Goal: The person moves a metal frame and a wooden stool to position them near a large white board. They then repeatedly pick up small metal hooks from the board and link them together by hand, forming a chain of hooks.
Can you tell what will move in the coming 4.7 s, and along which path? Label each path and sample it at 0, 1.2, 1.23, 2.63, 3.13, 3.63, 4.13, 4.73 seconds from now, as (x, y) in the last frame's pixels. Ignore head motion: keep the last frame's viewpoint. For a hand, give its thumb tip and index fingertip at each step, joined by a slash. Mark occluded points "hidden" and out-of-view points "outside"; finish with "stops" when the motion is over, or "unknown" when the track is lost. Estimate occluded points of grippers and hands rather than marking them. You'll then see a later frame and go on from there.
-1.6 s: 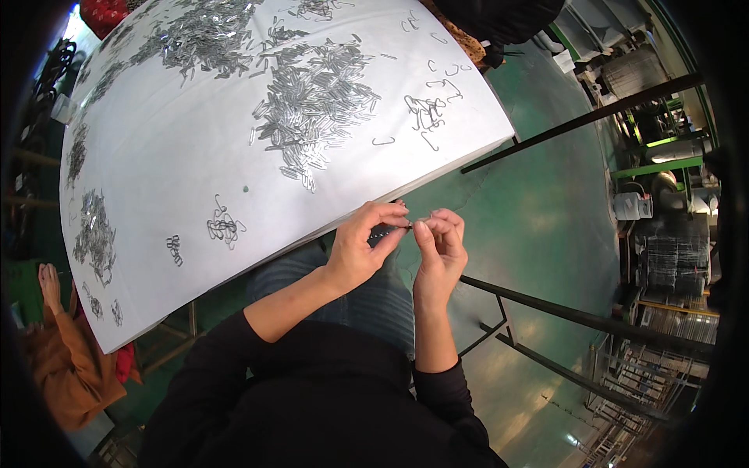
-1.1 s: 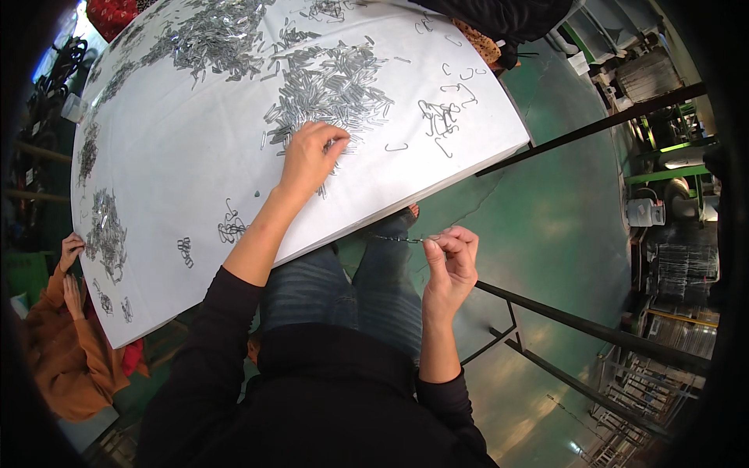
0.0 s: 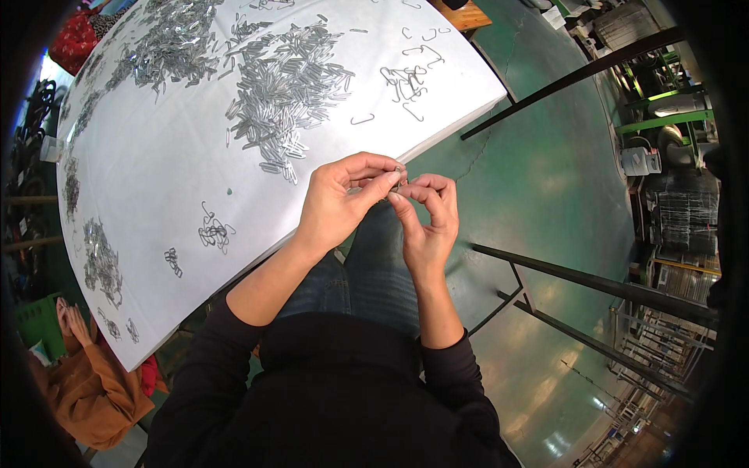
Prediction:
long chain of metal hooks and links: (396, 194) (413, 188) (414, 188) (558, 223) (644, 368) (586, 392) (582, 427) (607, 428)
left hand: (392, 176)/(397, 168) (406, 196)/(411, 185) (407, 195)/(411, 184) unknown
right hand: (390, 196)/(401, 192) (443, 168)/(439, 169) (444, 175)/(440, 175) (687, 263)/(686, 246) unknown

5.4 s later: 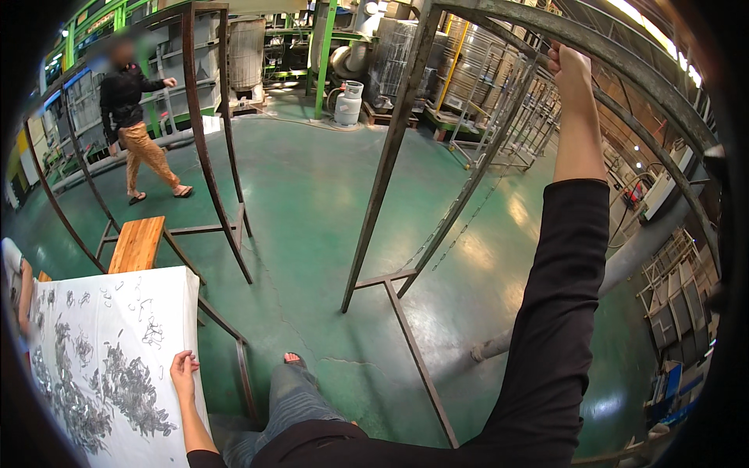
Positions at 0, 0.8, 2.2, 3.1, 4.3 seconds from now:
long chain of metal hooks and links: (491, 191) (490, 204) (473, 200) (457, 226) (459, 224)
right hand: (558, 33)/(553, 36) (569, 45)/(570, 54) (555, 40)/(566, 49) (519, 194)/(518, 198) (398, 279)/(401, 277)

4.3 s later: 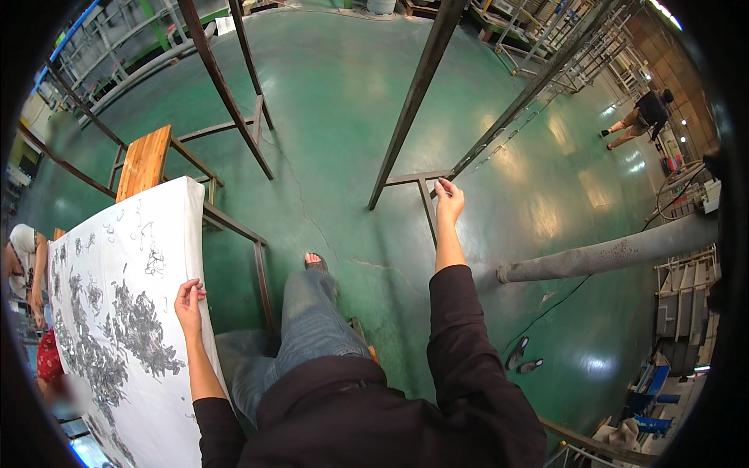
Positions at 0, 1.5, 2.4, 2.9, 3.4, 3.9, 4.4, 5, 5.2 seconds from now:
short chain of metal hooks and links: hidden hidden hidden (182, 300) (135, 346) (144, 374) (151, 378) (165, 329) (182, 299)
left hand: (193, 286)/(196, 279) (196, 286)/(200, 280) (220, 302)/(220, 294) (165, 326)/(159, 315) (144, 349)/(130, 340) (154, 377)/(143, 371) (158, 381)/(146, 378) (170, 349)/(167, 347) (177, 321)/(175, 320)
right hand: (435, 182)/(440, 180) (448, 202)/(449, 199) (374, 224)/(374, 219) (185, 299)/(182, 296) (138, 351)/(136, 345) (147, 380)/(143, 376) (149, 376)/(151, 377) (166, 326)/(164, 324) (183, 299)/(183, 296)

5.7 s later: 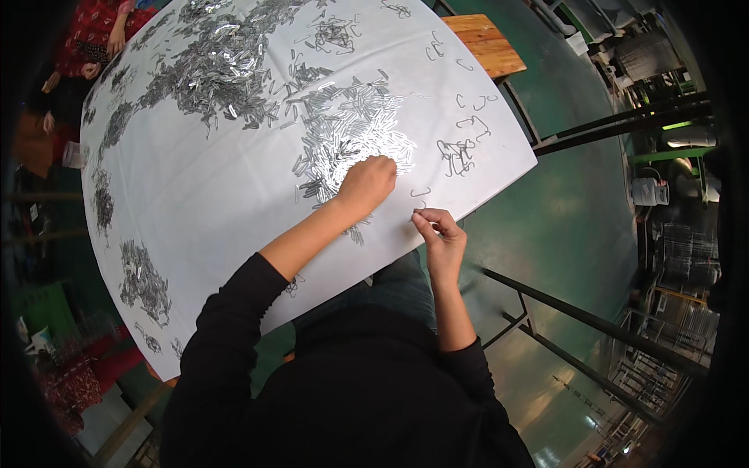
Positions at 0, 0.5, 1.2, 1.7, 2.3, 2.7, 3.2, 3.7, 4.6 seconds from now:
short chain of metal hooks and links: (418, 211) (395, 198) (372, 161) (367, 191) (397, 207) (418, 207) (399, 220) (399, 209) (375, 177)
small C-shaped metal hook: (420, 192) (420, 192) (419, 194) (383, 198) (405, 196) (428, 200) (408, 213) hidden hidden
left hand: (393, 179)/(390, 174) (390, 177)/(393, 164) (365, 167)/(368, 160) (360, 200)/(363, 187) (386, 214)/(386, 196) (380, 199)/(380, 193) (391, 192)/(393, 185) (404, 193)/(403, 185) (378, 180)/(376, 168)
right hand: (415, 217)/(418, 215) (394, 208)/(399, 204) (428, 196)/(430, 191) (386, 200)/(384, 199) (404, 204)/(405, 201) (428, 210)/(429, 208) (405, 220)/(409, 221) (404, 210)/(410, 211) (457, 138)/(473, 120)

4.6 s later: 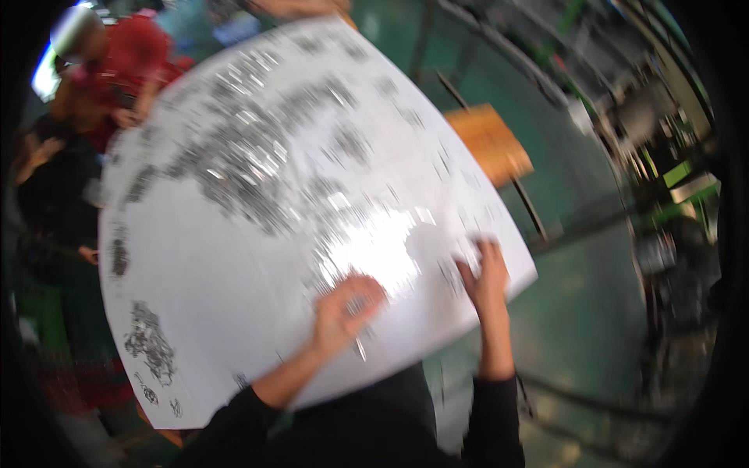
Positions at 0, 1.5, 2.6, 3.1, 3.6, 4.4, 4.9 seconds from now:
short chain of metal hooks and links: (377, 302) hidden (410, 399) (404, 389) (413, 395) (410, 400) (408, 392)
small metal hook: hidden hidden (461, 249) (438, 337) (426, 392) (425, 401) (416, 390)
left hand: (379, 304)/(378, 295) (409, 415)/(414, 405) (406, 400)/(407, 399) (402, 392)/(403, 389) (410, 398)/(412, 392) (370, 312)/(369, 307) (414, 376)/(416, 370)
right hand: (457, 258)/(473, 240) outside (460, 252)/(462, 247) (437, 344)/(436, 345) (425, 396)/(426, 394) (418, 402)/(422, 401) (411, 393)/(418, 390)

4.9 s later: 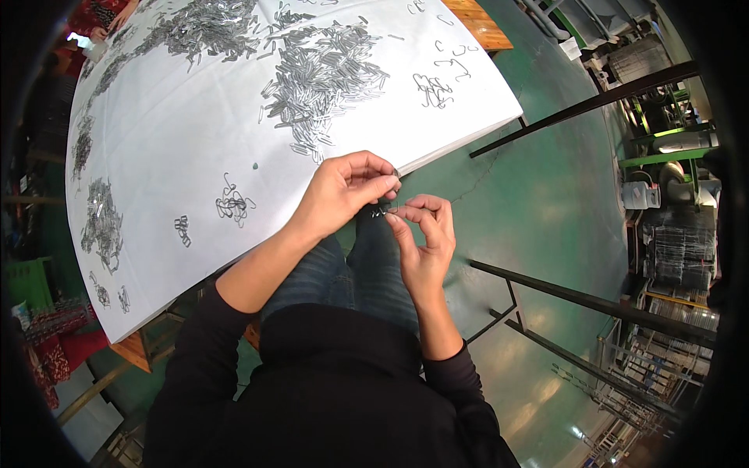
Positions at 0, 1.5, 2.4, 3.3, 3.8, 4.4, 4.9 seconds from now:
short chain of metal hooks and links: (384, 212) (394, 220) (387, 208) (382, 220) (394, 214) (395, 198) (390, 196)
small metal hook: hidden (443, 94) (422, 109) (411, 213) (412, 211) (398, 205) hidden
left hand: (391, 181)/(394, 177) (388, 223)/(389, 216) (384, 212)/(384, 204) (366, 197)/(367, 176) (329, 135)/(330, 129) (391, 191)/(393, 183) (396, 200)/(398, 192)
right hand: (389, 217)/(398, 211) (451, 95)/(454, 94) (424, 103)/(423, 108) (415, 213)/(419, 209) (410, 213)/(413, 213) (393, 208)/(400, 206) (424, 191)/(430, 185)

